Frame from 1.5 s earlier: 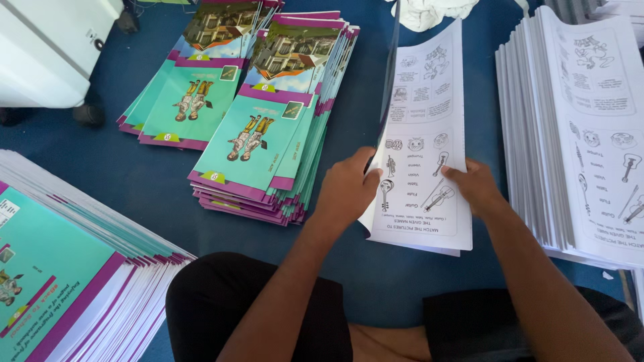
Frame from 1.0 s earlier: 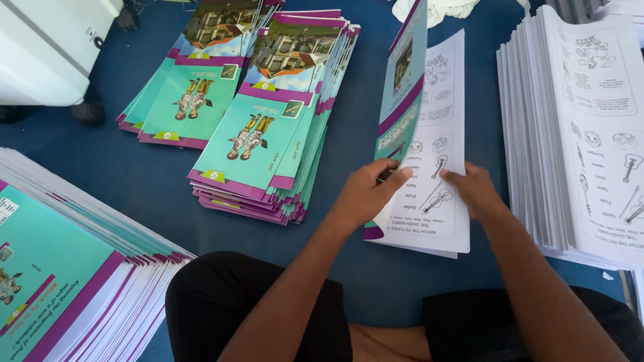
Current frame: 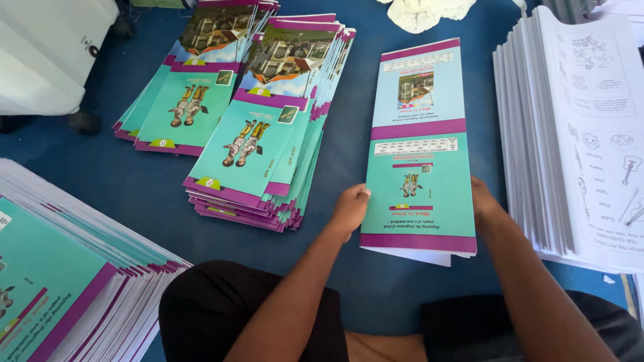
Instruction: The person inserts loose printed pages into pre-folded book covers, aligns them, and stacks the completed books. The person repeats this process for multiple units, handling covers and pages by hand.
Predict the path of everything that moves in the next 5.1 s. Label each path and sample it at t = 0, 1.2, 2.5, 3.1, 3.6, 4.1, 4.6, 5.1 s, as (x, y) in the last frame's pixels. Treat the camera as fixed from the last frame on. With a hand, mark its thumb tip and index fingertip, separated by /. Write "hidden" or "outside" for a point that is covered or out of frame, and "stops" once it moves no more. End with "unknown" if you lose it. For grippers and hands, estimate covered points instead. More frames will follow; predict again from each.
teal and purple book cover: (419, 141) (414, 146) (414, 153) (420, 107) (447, 84) (467, 86) (458, 105) (453, 104)
folded white printed pages: (460, 255) (445, 264) hidden hidden hidden hidden hidden hidden
left hand: (368, 191)/(373, 189) (370, 194)/(376, 194) (370, 203)/(373, 197) (373, 110)/(375, 106) (406, 63)/(405, 49) (415, 76)/(418, 57) (412, 95)/(414, 76) (409, 93)/(411, 82)
right hand: (446, 173)/(440, 179) (444, 187)/(438, 187) (437, 203)/(440, 190) (446, 185)/(443, 173) (460, 165)/(464, 148) (504, 97)/(520, 62) (489, 117)/(498, 93) (483, 115)/(490, 93)

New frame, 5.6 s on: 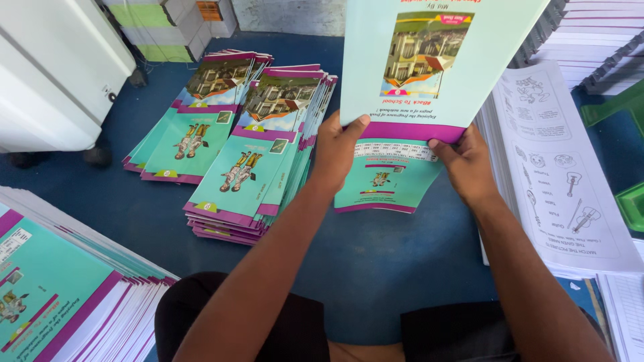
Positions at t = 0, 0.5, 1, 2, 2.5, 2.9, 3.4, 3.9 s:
teal and purple book cover: (408, 129) (350, 88) (137, 103) outside outside outside outside outside
left hand: (366, 117)/(370, 110) (307, 66)/(309, 62) (135, 60)/(133, 50) outside outside outside outside outside
right hand: (432, 142)/(439, 122) (390, 174)/(387, 156) (283, 178)/(280, 155) (58, 285)/(54, 265) (53, 295)/(58, 274) (63, 290)/(68, 273) (67, 292)/(66, 269) (66, 288)/(67, 256)

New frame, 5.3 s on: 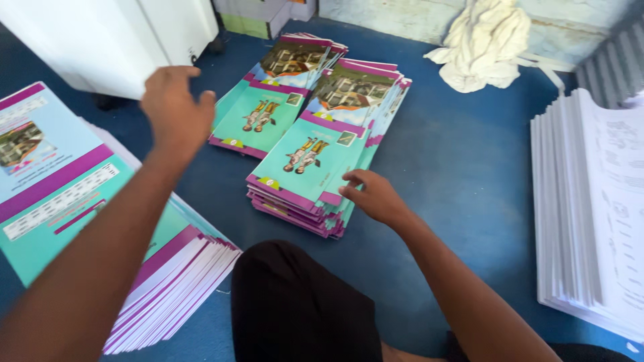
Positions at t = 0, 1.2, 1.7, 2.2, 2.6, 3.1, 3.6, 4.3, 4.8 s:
teal and purple book cover: (328, 129) (326, 132) (338, 132) (359, 129) (376, 132) (394, 132) (483, 162) (452, 177) (459, 176)
left hand: (205, 97)/(193, 74) (352, 195)/(324, 167) (357, 193)/(350, 179) (377, 181)/(373, 175) (391, 183)/(386, 163) (405, 186)/(402, 164) (448, 180)/(449, 165) (415, 213)/(410, 205) (436, 243)/(430, 220)
right hand: (341, 189)/(346, 178) (476, 249)/(476, 239) (476, 243)/(476, 234) (477, 242)/(478, 231) (481, 252)/(482, 241) (475, 253)/(475, 240) (472, 250)/(471, 243) (488, 246)/(480, 241) (498, 246)/(502, 235)

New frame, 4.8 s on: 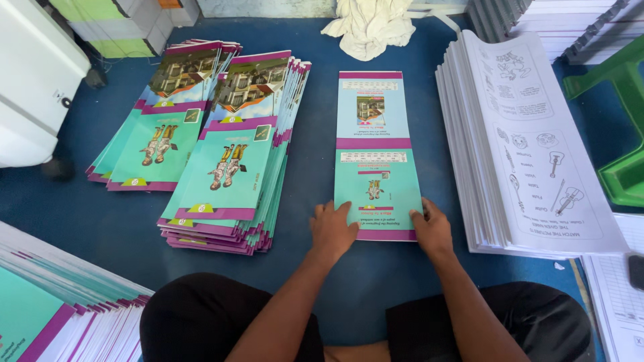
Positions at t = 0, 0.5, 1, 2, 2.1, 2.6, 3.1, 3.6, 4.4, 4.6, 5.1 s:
teal and purple book cover: (374, 149) (375, 146) (374, 144) (370, 146) (369, 146) (369, 148) (353, 154) (338, 156) (343, 157) stops
left hand: (357, 226)/(347, 204) (366, 234)/(350, 204) (389, 248)/(373, 199) (381, 208)/(380, 181) (373, 197)/(372, 175) (340, 183)/(341, 174) (302, 187)/(294, 162) (279, 202)/(266, 162) (281, 204)/(265, 185) (283, 203)/(267, 184) (283, 196)/(269, 173)
right hand: (413, 211)/(417, 198) (412, 212)/(417, 199) (415, 206)/(416, 191) (406, 197)/(391, 181) (391, 208)/(386, 193) (378, 235)/(374, 213) (378, 235)/(374, 213) (379, 235)/(376, 213) (389, 238)/(385, 215) (391, 237)/(387, 215) (390, 235)/(389, 210)

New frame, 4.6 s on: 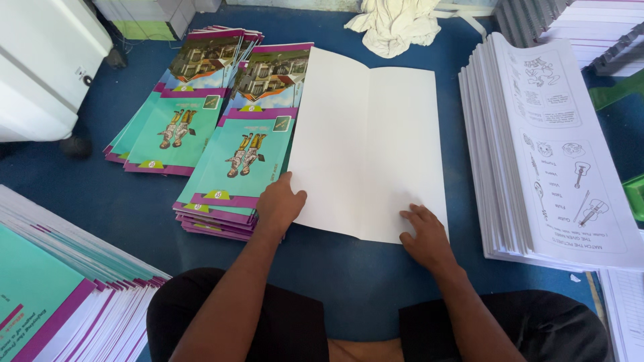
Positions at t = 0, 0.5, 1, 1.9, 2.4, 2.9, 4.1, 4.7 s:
folded white printed pages: (558, 141) (558, 141) (558, 141) (558, 139) (554, 139) (548, 145) (525, 148) (531, 143)
left hand: (302, 193)/(286, 174) (303, 186)/(290, 162) (305, 178)/(298, 152) (308, 178)/(304, 152) (306, 177)/(304, 150) (306, 177)/(304, 150) (301, 180)/(301, 153) (308, 174)/(304, 155)
right hand: (407, 235)/(404, 213) (405, 233)/(407, 208) (414, 191)/(424, 170) (519, 171)/(531, 157) (512, 164)/(521, 150) (532, 177)/(594, 182) (528, 188)/(551, 199) (559, 175)/(561, 175)

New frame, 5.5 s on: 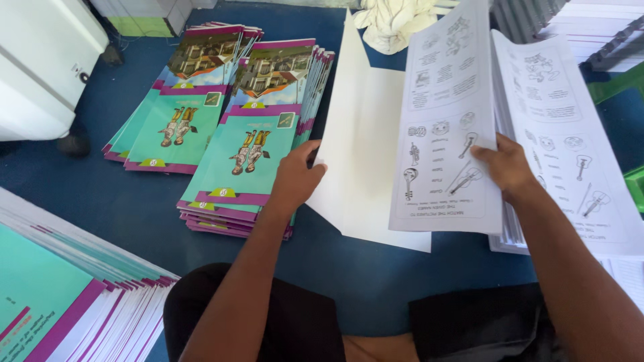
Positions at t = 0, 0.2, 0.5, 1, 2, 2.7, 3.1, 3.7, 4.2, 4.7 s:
teal and purple book cover: (360, 146) (356, 147) (355, 149) (355, 147) (392, 134) (399, 133) (393, 137) (390, 142) (394, 144) (403, 112)
folded white printed pages: (448, 123) (423, 128) (409, 136) (396, 137) (417, 238) (434, 233) hidden hidden hidden hidden
left hand: (325, 165)/(322, 143) (332, 165)/(331, 141) (341, 165)/(344, 146) (349, 166)/(352, 147) (361, 180)/(361, 176) (357, 181)/(353, 167) (357, 187)/(358, 175) (353, 189)/(354, 179) (355, 194)/(355, 183) (356, 138)/(360, 136)
right hand: (474, 149)/(471, 141) (449, 154)/(448, 145) (430, 159)/(428, 153) (416, 161)/(413, 154) (417, 167)/(415, 157) (424, 164)/(422, 163) (419, 169)/(418, 170) (442, 153)/(427, 169) (419, 168)/(418, 164) (429, 152)/(426, 144)

